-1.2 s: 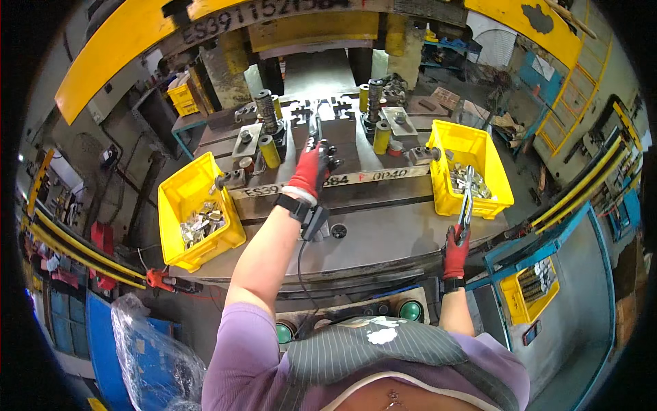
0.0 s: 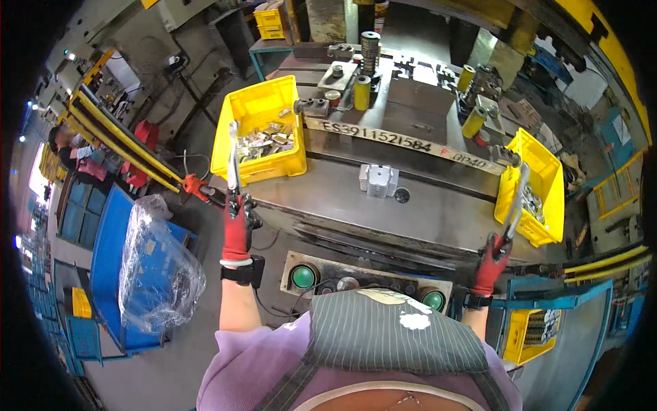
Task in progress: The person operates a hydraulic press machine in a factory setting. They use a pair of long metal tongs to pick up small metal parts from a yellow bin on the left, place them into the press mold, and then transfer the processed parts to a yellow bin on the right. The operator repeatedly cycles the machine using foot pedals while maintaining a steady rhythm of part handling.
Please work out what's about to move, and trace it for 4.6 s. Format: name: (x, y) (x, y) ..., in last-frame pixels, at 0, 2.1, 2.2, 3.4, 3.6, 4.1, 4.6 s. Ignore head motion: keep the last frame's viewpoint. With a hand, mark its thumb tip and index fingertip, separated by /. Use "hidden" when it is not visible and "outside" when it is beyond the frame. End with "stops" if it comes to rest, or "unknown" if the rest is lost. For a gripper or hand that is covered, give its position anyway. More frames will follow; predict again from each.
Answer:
long metal tongs: (233, 166) hidden hidden (272, 260) (231, 228) (334, 188) (405, 85)
long metal tongs: (514, 209) (480, 294) (474, 294) (472, 290) (506, 247) (449, 87) (483, 172)
small metal bracket: hidden hidden hidden hidden hidden (438, 61) (486, 121)
left hand: (246, 199)/(245, 194) (268, 272)/(265, 270) (276, 276)/(274, 274) (279, 281)/(279, 275) (248, 257)/(241, 252) (322, 230)/(317, 206) (396, 100)/(394, 97)
right hand: (490, 239)/(498, 235) (461, 301)/(462, 298) (457, 304)/(458, 302) (450, 300)/(455, 297) (475, 263)/(485, 258) (448, 119)/(459, 105) (469, 218)/(481, 204)

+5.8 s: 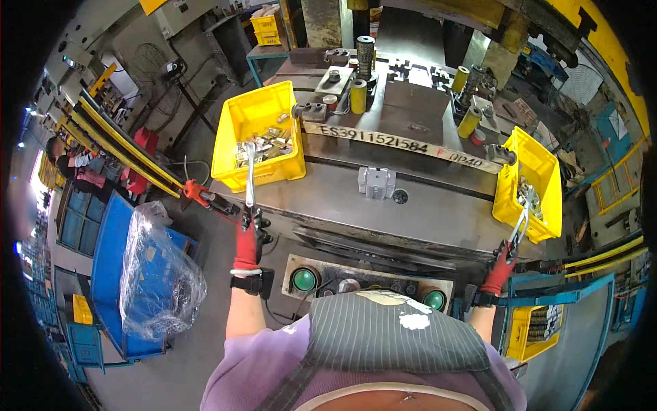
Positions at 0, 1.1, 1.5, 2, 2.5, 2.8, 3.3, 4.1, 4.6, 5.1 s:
long metal tongs: (250, 182) (293, 183) (304, 183) (273, 180) hidden hidden hidden (230, 220) (341, 160) (421, 80)
long metal tongs: (519, 226) (440, 84) (439, 87) (437, 89) (478, 296) (455, 290) (453, 291) (479, 176) (455, 87) (507, 196)
flat stamped metal blank: (377, 182) (415, 75) (413, 73) (414, 74) (414, 74) (414, 74) (414, 74) hidden hidden hidden
small metal bracket: hidden hidden hidden hidden hidden hidden hidden (426, 75) (429, 49) (514, 157)
small metal bracket: hidden hidden hidden hidden hidden hidden hidden (412, 72) (412, 72) (434, 65)
left hand: (255, 212)/(258, 211) (292, 223)/(289, 210) (300, 225)/(298, 210) (277, 223)/(274, 212) (276, 287)/(276, 276) (294, 277)/(289, 275) (295, 280)/(291, 274) (249, 249)/(243, 244) (331, 199)/(330, 182) (409, 102)/(414, 102)
right hand: (502, 245)/(504, 242) (459, 103)/(460, 100) (457, 106)/(454, 111) (447, 111)/(439, 114) (458, 309)/(463, 306) (438, 308)/(441, 304) (433, 306)/(435, 301) (464, 216)/(476, 204) (455, 125)/(461, 114) (488, 235)/(497, 226)

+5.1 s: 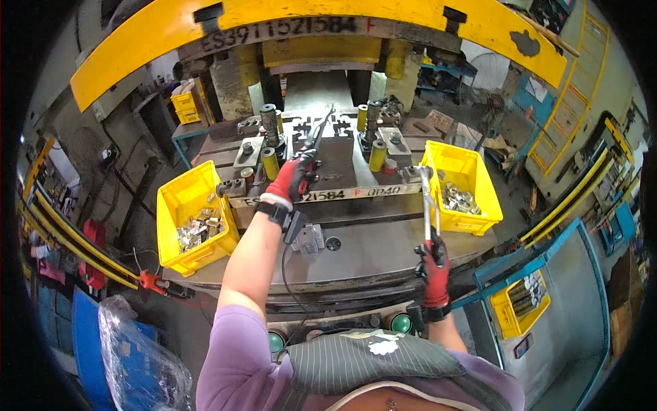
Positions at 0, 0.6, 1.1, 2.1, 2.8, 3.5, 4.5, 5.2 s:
long metal tongs: (318, 134) (242, 222) (206, 247) (243, 247) (196, 268) hidden (237, 329) (268, 236)
long metal tongs: (429, 208) (457, 233) (421, 223) (341, 129) (367, 159) (417, 302) (445, 298) (344, 134)
flat stamped metal blank: (309, 238) (309, 238) (309, 238) (315, 126) (317, 125) (317, 125) hidden hidden
small metal bracket: (326, 115) (245, 176) hidden hidden hidden hidden hidden hidden
left hand: (312, 157)/(317, 155) (247, 263)/(249, 257) (221, 283)/(210, 270) (252, 288)/(240, 268) (215, 298)/(209, 292) (263, 341)/(260, 347) (250, 349)/(249, 345) (268, 276)/(263, 263)
right hand: (423, 248)/(429, 237) (447, 250)/(449, 247) (417, 263)/(419, 253) (359, 146)/(360, 144) (372, 194)/(367, 186) (408, 321)/(408, 325) (427, 310)/(427, 311) (349, 164)/(354, 154)

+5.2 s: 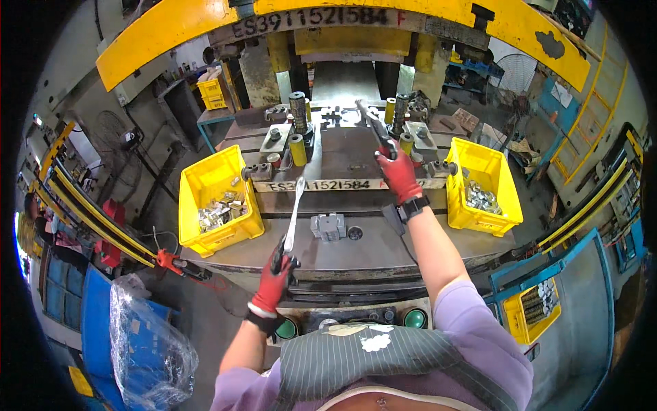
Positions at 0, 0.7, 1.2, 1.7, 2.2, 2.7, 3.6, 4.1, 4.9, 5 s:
long metal tongs: (294, 220) (336, 119) (242, 201) (231, 228) (270, 228) (265, 230) (202, 251) hidden hidden hidden
long metal tongs: (376, 125) (477, 191) (477, 231) (435, 220) (365, 190) (374, 117) (409, 161) (433, 303) stops
flat stamped metal blank: (328, 226) (328, 226) (328, 226) (328, 226) (338, 156) (349, 116) (348, 116) (348, 116) hidden hidden
small metal bracket: (360, 107) (466, 152) hidden hidden hidden hidden hidden hidden hidden hidden
small metal bracket: (341, 116) (347, 86) (240, 162) hidden hidden hidden hidden hidden hidden hidden
left hand: (289, 260)/(286, 247) (332, 150)/(336, 145) (251, 244)/(248, 233) (242, 263)/(236, 252) (275, 268)/(267, 252) (269, 269)/(263, 255) (224, 284)/(221, 279) (277, 328)/(273, 325) stops
right hand: (379, 155)/(384, 145) (464, 232)/(474, 220) (460, 252)/(463, 251) (426, 262)/(433, 249) (382, 236)/(390, 210) (392, 136)/(393, 133) (406, 198)/(402, 191) (427, 324)/(433, 317) (422, 322)/(423, 320) (422, 319)/(424, 318)

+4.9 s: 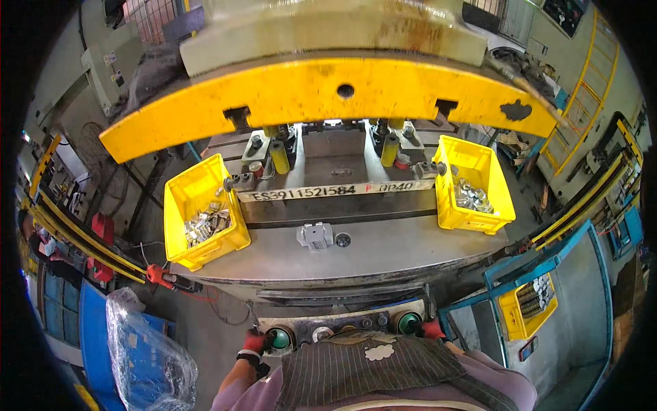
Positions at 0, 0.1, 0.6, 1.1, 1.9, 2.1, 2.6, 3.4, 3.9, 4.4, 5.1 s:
long metal tongs: hidden hidden (195, 296) (272, 233) (315, 162) (272, 215) (216, 248) (274, 250) (270, 257) (204, 261) hidden
long metal tongs: (429, 302) (430, 302) (433, 226) (358, 130) (488, 204) (475, 226) (447, 221) (353, 131) (353, 131) (376, 150) (431, 304)
flat stamped metal blank: (315, 235) (315, 235) (315, 235) (315, 235) (315, 235) (315, 235) (315, 235) (329, 116) stops
small metal bracket: hidden hidden (337, 119) (341, 113) (494, 168) hidden hidden hidden hidden hidden hidden
small metal bracket: hidden hidden (325, 120) (325, 120) (334, 122) (284, 175) (213, 222) hidden hidden hidden hidden
left hand: (271, 333)/(264, 333) (271, 335)/(264, 335) (219, 317)/(222, 314) (276, 276)/(270, 262) (310, 195)/(312, 194) (271, 257)/(272, 248) (226, 284)/(220, 275) (277, 296)/(267, 279) (274, 302)/(265, 287) (229, 301)/(219, 293) (272, 334)/(268, 340)
right hand: (417, 323)/(418, 321) (417, 321)/(419, 319) (423, 269)/(435, 253) (364, 162)/(373, 146) (463, 238)/(474, 230) (459, 250)/(469, 245) (430, 261)/(436, 254) (369, 169)/(375, 152) (363, 136)/(358, 143) (381, 180)/(376, 175) (417, 323)/(425, 316)

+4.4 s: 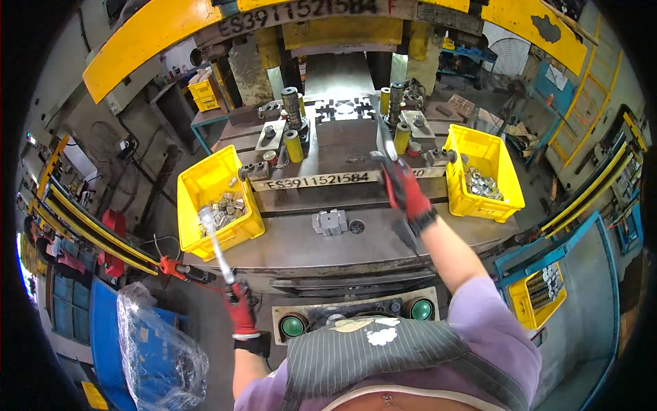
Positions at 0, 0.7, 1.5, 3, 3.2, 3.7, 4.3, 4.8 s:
long metal tongs: (218, 252) hidden hidden (327, 123) (318, 119) (213, 214) (273, 223) (277, 239)
long metal tongs: (386, 138) (442, 292) (444, 290) (420, 171) (480, 184) (479, 211) (353, 237) (369, 121)
flat stamped metal blank: (330, 222) (330, 222) (330, 222) (330, 222) (330, 222) (330, 222) (326, 223) (341, 108)
small metal bracket: hidden hidden hidden (400, 131) (478, 143) hidden hidden hidden
small metal bracket: hidden hidden hidden (336, 110) (336, 86) (206, 172) hidden hidden
left hand: (242, 290)/(232, 283) (284, 325)/(281, 331) (286, 326)/(282, 332) (325, 142)/(322, 140) (319, 151)/(319, 151) (231, 256)/(230, 250) (273, 263)/(268, 252) (279, 279)/(273, 266)
right hand: (391, 167)/(386, 162) (428, 312)/(436, 304) (426, 313)/(428, 317) (423, 215)/(430, 198) (468, 222)/(476, 212) (463, 236)/(472, 231) (383, 274)/(384, 249) (384, 154)/(388, 139)

